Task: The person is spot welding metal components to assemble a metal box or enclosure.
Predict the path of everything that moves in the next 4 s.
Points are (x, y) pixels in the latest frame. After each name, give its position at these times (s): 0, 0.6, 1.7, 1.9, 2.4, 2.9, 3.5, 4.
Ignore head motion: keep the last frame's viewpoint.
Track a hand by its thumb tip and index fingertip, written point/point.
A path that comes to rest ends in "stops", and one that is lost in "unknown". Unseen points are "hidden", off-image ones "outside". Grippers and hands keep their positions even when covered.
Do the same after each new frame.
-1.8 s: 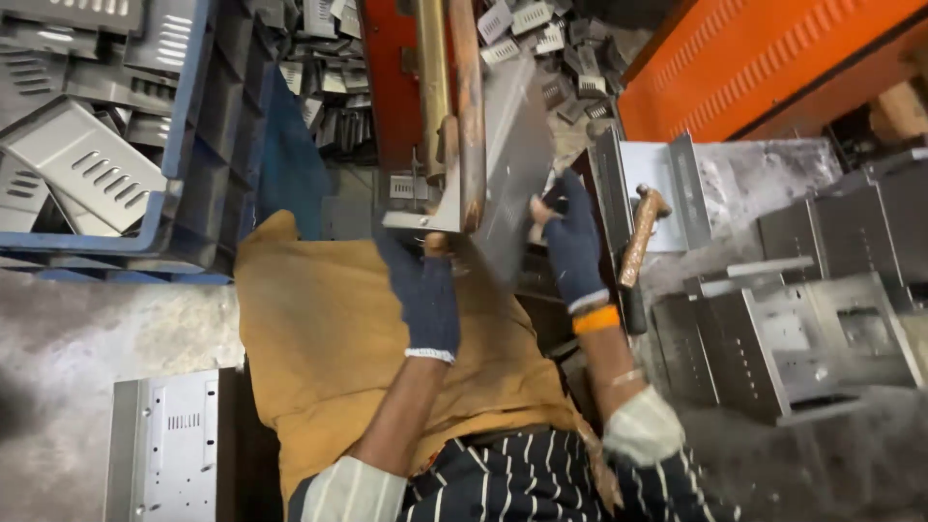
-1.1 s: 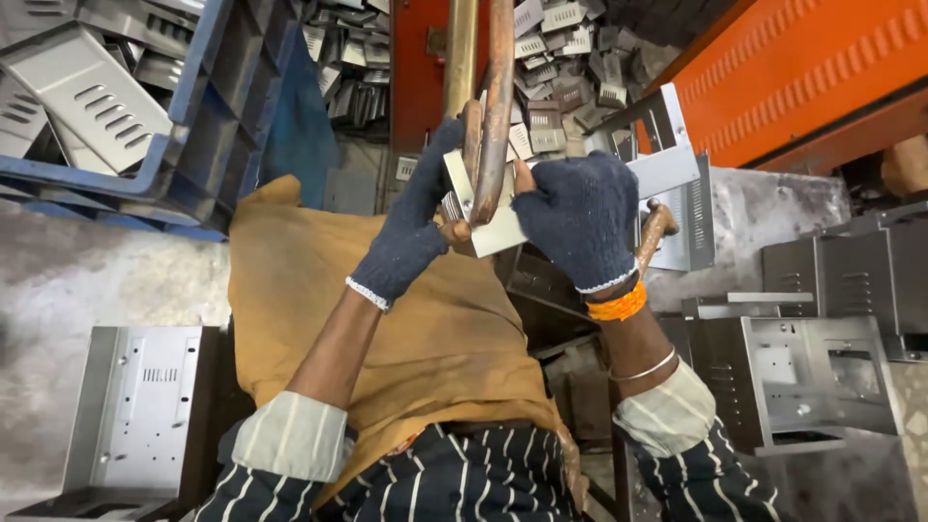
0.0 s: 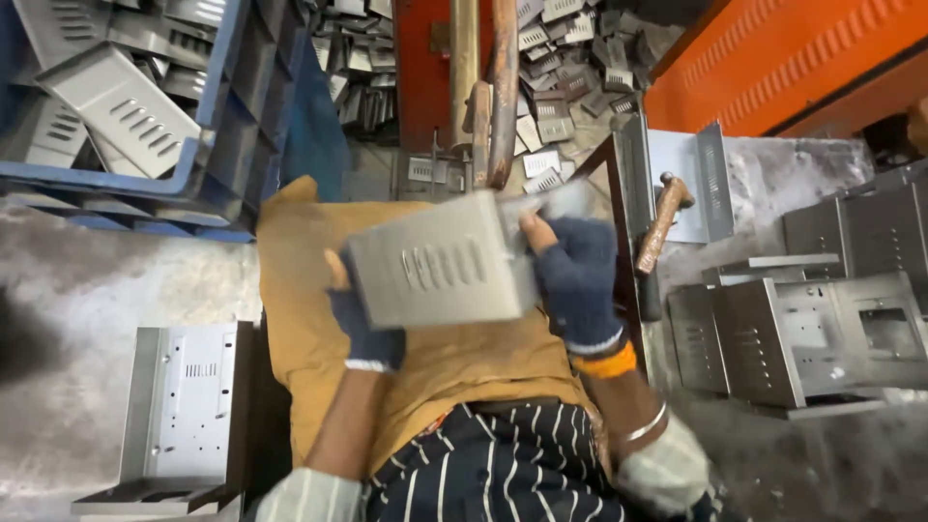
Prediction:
vented sheet metal enclosure: (457, 258) (393, 135) (392, 137) (399, 130) (415, 125) (608, 305) (823, 321) (823, 321)
left hand: (328, 250)/(361, 230) (467, 137)/(428, 148) (463, 142)/(445, 136) (470, 148)/(447, 138) (482, 132)/(458, 131) (731, 355)/(710, 339) (750, 383)/(750, 374) (580, 263)/(602, 248)
right hand: (520, 231)/(529, 248) (505, 202)/(531, 126) (507, 201)/(525, 137) (516, 188)/(533, 122) (581, 160)/(550, 120) (784, 254)/(737, 286) (907, 439)/(883, 443) (633, 265)/(633, 259)

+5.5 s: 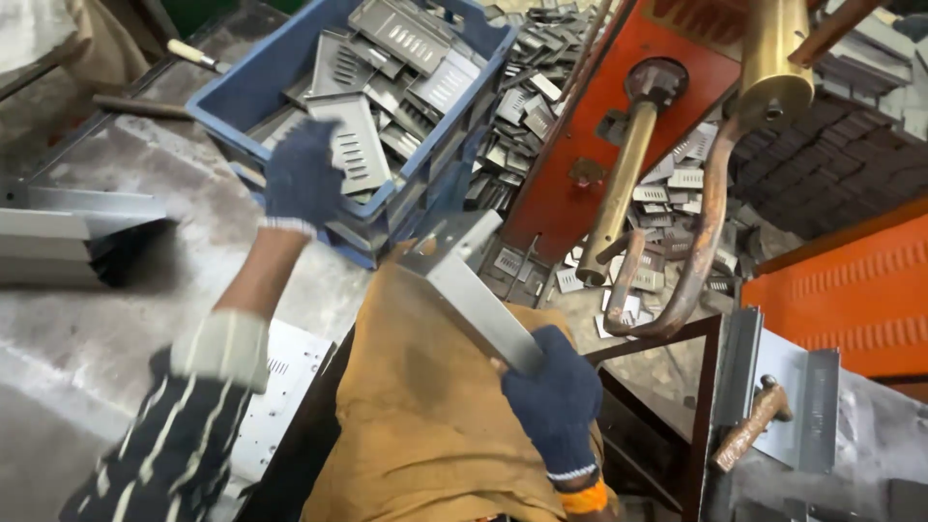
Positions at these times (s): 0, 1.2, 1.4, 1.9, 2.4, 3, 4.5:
perforated sheet metal chassis: (461, 297) (876, 336) (886, 374) (676, 319) (676, 333) (673, 290) (697, 262)
small louvered metal panel: (348, 141) (415, 260) (493, 358) (506, 303) (566, 326) (586, 293) (605, 255)
left hand: (331, 168)/(345, 138) (405, 244)/(441, 221) (468, 327)/(510, 331) (497, 284)/(537, 303) (556, 286)/(573, 297) (611, 351)/(575, 263) (629, 310)/(577, 228)
right hand: (497, 364)/(530, 345) (723, 421)/(743, 380) (803, 404)/(812, 375) (675, 381)/(663, 351) (649, 387)/(677, 360) (670, 360)/(690, 337) (683, 311)/(704, 289)

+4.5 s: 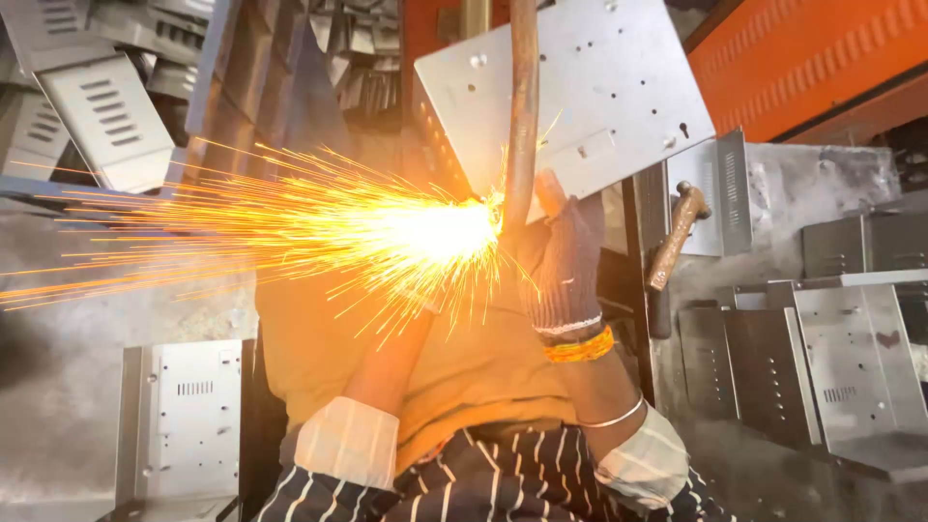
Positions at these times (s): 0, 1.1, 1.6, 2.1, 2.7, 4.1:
perforated sheet metal chassis: (566, 101) (602, 121) (591, 118) (553, 83) (508, 93) (490, 134)
small louvered metal panel: (439, 145) (538, 254) hidden hidden hidden (448, 229)
left hand: (487, 200)/(414, 120) (470, 200)/(489, 180) (469, 207)/(484, 186) (507, 228)/(482, 165) (448, 239)/(411, 166) (445, 207)/(390, 167)
right hand: (546, 176)/(565, 137) (628, 183)/(631, 155) (627, 166)/(634, 111) (618, 111)/(600, 81) (570, 134)/(556, 90) (572, 185)/(597, 136)

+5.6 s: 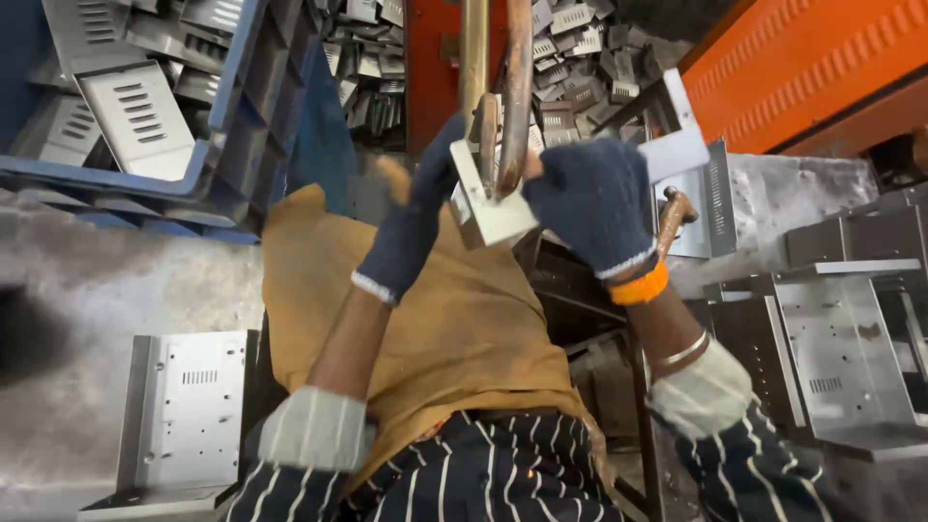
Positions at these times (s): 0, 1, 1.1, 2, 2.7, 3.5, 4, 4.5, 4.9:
perforated sheet metal chassis: (583, 171) (403, 135) (403, 134) (444, 121) (911, 303) (862, 367) stops
perforated sheet metal chassis: (186, 421) (186, 421) (186, 421) (186, 421) (186, 421) (186, 421) (183, 406) (215, 368) (321, 235)
left hand: (392, 162)/(458, 126) (471, 154)/(447, 153) (470, 153)/(446, 154) (492, 151)/(472, 149) (823, 375)/(845, 330) (540, 270)/(564, 245) (246, 395)/(242, 403) (207, 346)/(203, 321) (178, 147)/(122, 133)
right hand: (526, 172)/(548, 190) (496, 222)/(529, 149) (501, 226)/(529, 155) (573, 173)/(561, 123) outside (611, 267)/(622, 264) (315, 353)/(309, 351) (320, 364)/(299, 327) (416, 273)/(454, 258)

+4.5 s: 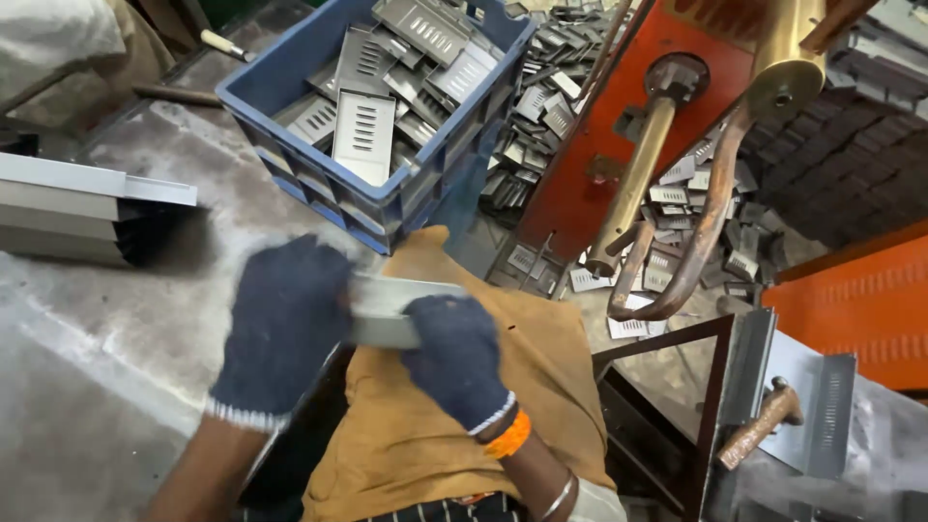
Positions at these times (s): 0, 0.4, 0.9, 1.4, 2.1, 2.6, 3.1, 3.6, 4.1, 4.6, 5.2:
perforated sheet metal chassis: (384, 312) (538, 269) (534, 248) outside (728, 337) (718, 338) (735, 317) (753, 271) (759, 270) (761, 286) (766, 310)
small louvered metal panel: (362, 136) (362, 136) (396, 128) (368, 66) (560, 304) (609, 324) (625, 317) (658, 264) (661, 259) (662, 288) (686, 381)
left hand: (343, 291)/(353, 270) (379, 132)/(350, 105) (388, 138)/(351, 115) (340, 87)/(340, 80) (515, 272)/(545, 307) (574, 271)/(595, 285) (625, 371)/(586, 271) (644, 306)/(601, 214) (647, 306)/(607, 218) (615, 283)/(585, 227) (628, 315)/(652, 298)
right hand: (406, 355)/(408, 315) (523, 323)/(564, 328) (525, 317)/(562, 315) (886, 343)/outside (685, 385)/(709, 363) (661, 387)/(694, 361) (689, 378)/(701, 346) (704, 315)/(711, 292) (702, 314)/(719, 290) (715, 338)/(731, 305) (771, 355)/(758, 324)

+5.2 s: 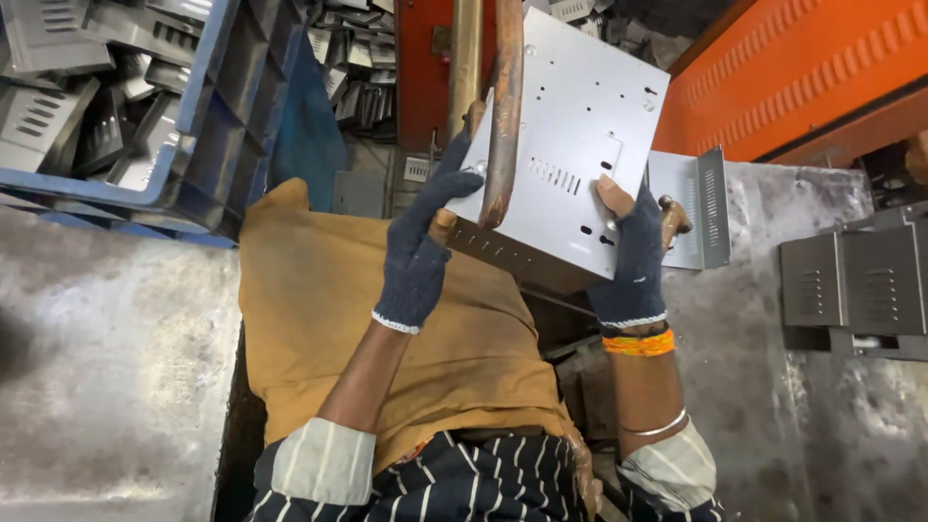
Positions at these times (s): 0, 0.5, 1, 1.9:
perforated sheet metal chassis: (563, 148) (568, 139) (568, 130) (538, 94)
left hand: (449, 214)/(475, 182) (452, 211)/(472, 187) (455, 210)/(471, 194) (485, 231)/(461, 179)
right hand: (608, 184)/(592, 158) (611, 187)/(609, 154) (611, 175)/(616, 125) (593, 126)/(576, 96)

